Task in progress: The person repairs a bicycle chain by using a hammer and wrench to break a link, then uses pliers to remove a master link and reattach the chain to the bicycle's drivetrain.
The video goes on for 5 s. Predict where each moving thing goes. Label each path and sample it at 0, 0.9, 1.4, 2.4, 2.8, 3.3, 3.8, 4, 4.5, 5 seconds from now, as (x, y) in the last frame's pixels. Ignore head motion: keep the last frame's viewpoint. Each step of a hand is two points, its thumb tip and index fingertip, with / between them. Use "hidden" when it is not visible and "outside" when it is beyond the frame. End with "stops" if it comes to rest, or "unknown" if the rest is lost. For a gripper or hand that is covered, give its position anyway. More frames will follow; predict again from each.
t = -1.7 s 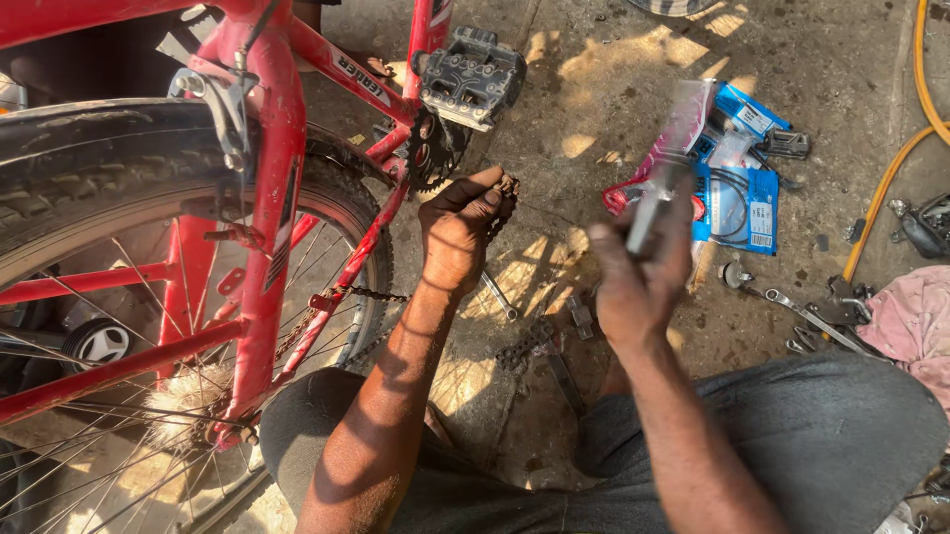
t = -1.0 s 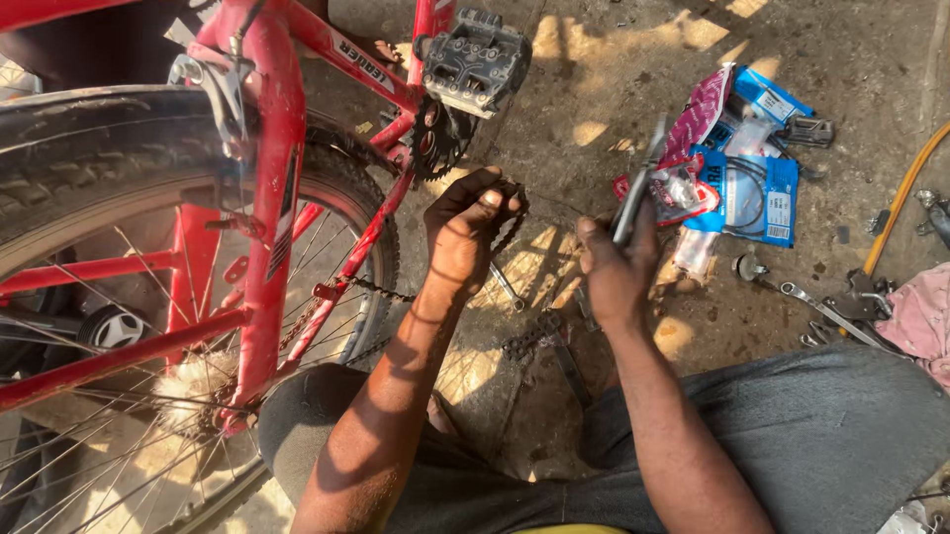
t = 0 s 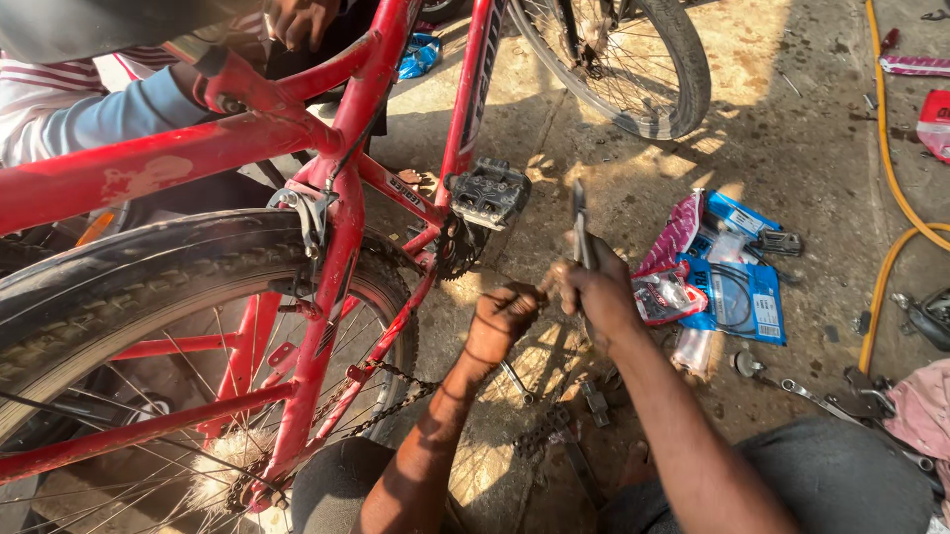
silver metal pliers: (583, 240) (551, 316) (551, 314) (544, 306) (544, 309) (587, 332) (534, 346) stops
bicycle chain: (531, 301) (501, 277) (506, 290) (510, 287) (514, 292) (497, 292) (502, 297) stops
left hand: (539, 307)/(541, 303) (491, 278)/(500, 261) (495, 280)/(499, 276) (501, 280)/(504, 280) (502, 283)/(506, 282) (490, 277)/(499, 268) (493, 281)/(497, 278) (500, 287)/(503, 286) (497, 295)/(504, 289) (488, 293)/(497, 285)
right hand: (565, 274)/(568, 238) (551, 349)/(549, 341) (575, 338)/(555, 293) (546, 331)/(546, 287) (553, 328)/(544, 294) (571, 353)/(569, 341) (557, 387)/(521, 361) (554, 382)/(520, 370) (567, 375)/(532, 372) (548, 377)/(516, 367)

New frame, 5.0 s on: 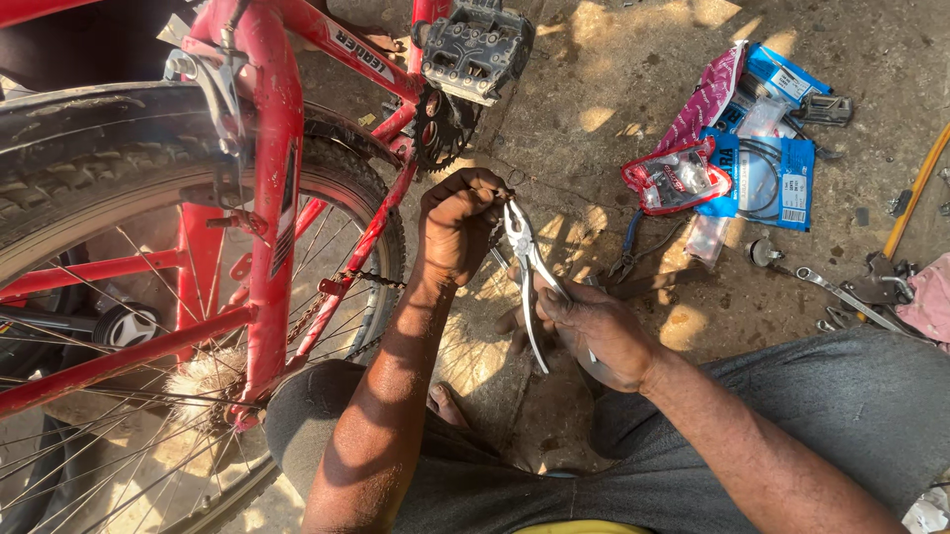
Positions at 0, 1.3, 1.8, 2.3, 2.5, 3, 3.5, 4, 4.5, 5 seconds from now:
bicycle chain: (502, 205) (501, 208) (506, 208) (488, 204) (481, 203) (485, 206) (489, 203) (493, 203) (493, 204) (508, 209)
left hand: (480, 196)/(490, 186) (476, 199)/(491, 191) (502, 201)/(502, 220) (423, 168)/(456, 173) (426, 165)/(452, 173) (442, 168)/(475, 194) (480, 207)/(479, 218) (489, 214)/(482, 217) (488, 209)/(480, 216) (506, 207)/(500, 220)
right hand: (550, 295)/(514, 281) (555, 297)/(507, 302) (560, 305)/(522, 301) (557, 322)/(527, 293) (549, 323)/(509, 293) (549, 310)/(505, 293) (567, 306)/(522, 293) (567, 299)/(523, 298) (571, 295)/(525, 292) (550, 302)/(513, 300)

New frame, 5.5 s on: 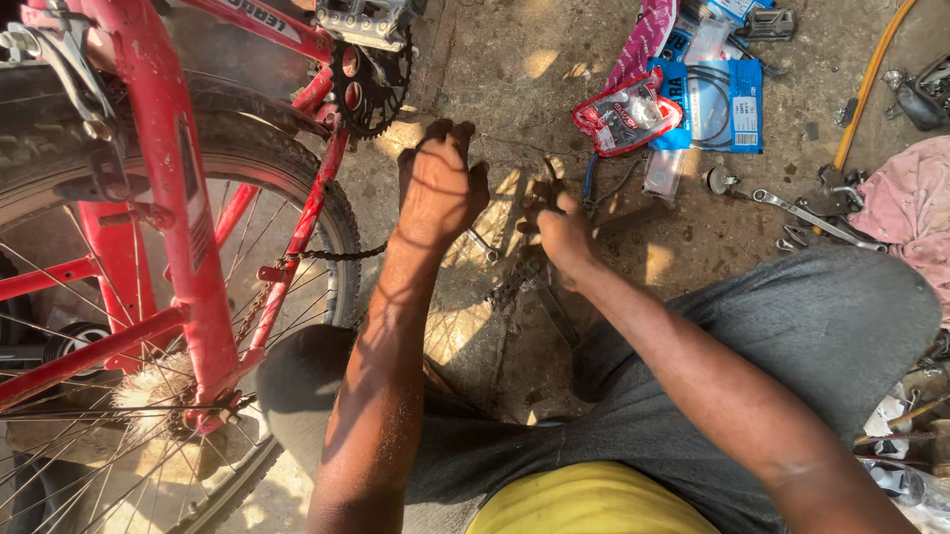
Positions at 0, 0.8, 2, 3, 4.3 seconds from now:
silver metal pliers: (552, 190) (497, 251) (584, 319) outside outside
red bicycle: (186, 208) (186, 208) (186, 208) (213, 210) (276, 156)
left hand: (478, 158)/(466, 121) (494, 163)/(489, 138) (143, 411)/(121, 393) outside outside
right hand: (542, 212)/(531, 204) (502, 267)/(506, 265) (623, 343)/(607, 357) outside outside

